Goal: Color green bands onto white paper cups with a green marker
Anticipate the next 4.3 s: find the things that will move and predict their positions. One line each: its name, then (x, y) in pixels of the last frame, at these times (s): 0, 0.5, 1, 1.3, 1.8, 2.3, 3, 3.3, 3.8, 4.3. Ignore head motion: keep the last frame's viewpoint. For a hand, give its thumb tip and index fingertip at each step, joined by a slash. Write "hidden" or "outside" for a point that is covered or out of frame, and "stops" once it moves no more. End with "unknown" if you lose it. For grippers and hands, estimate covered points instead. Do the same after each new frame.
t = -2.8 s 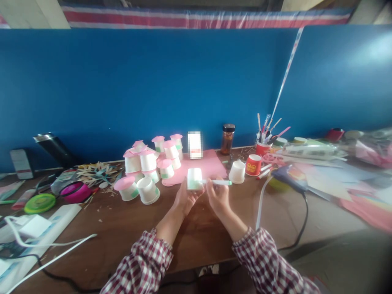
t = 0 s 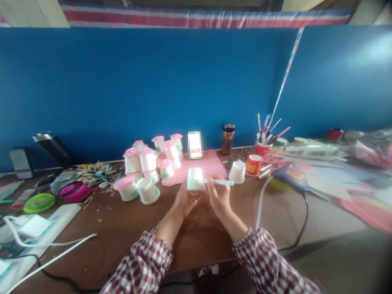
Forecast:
green marker with white barrel: (220, 182) (219, 182) (217, 182) (218, 182) (218, 182) (216, 182) (214, 185) (213, 186) (214, 183) (215, 182)
right hand: (209, 179)/(208, 184) (208, 179)/(207, 184) (207, 180)/(206, 186) (207, 181)/(207, 186) (208, 180)/(207, 185) (207, 180)/(206, 186) (203, 184)/(203, 184) stops

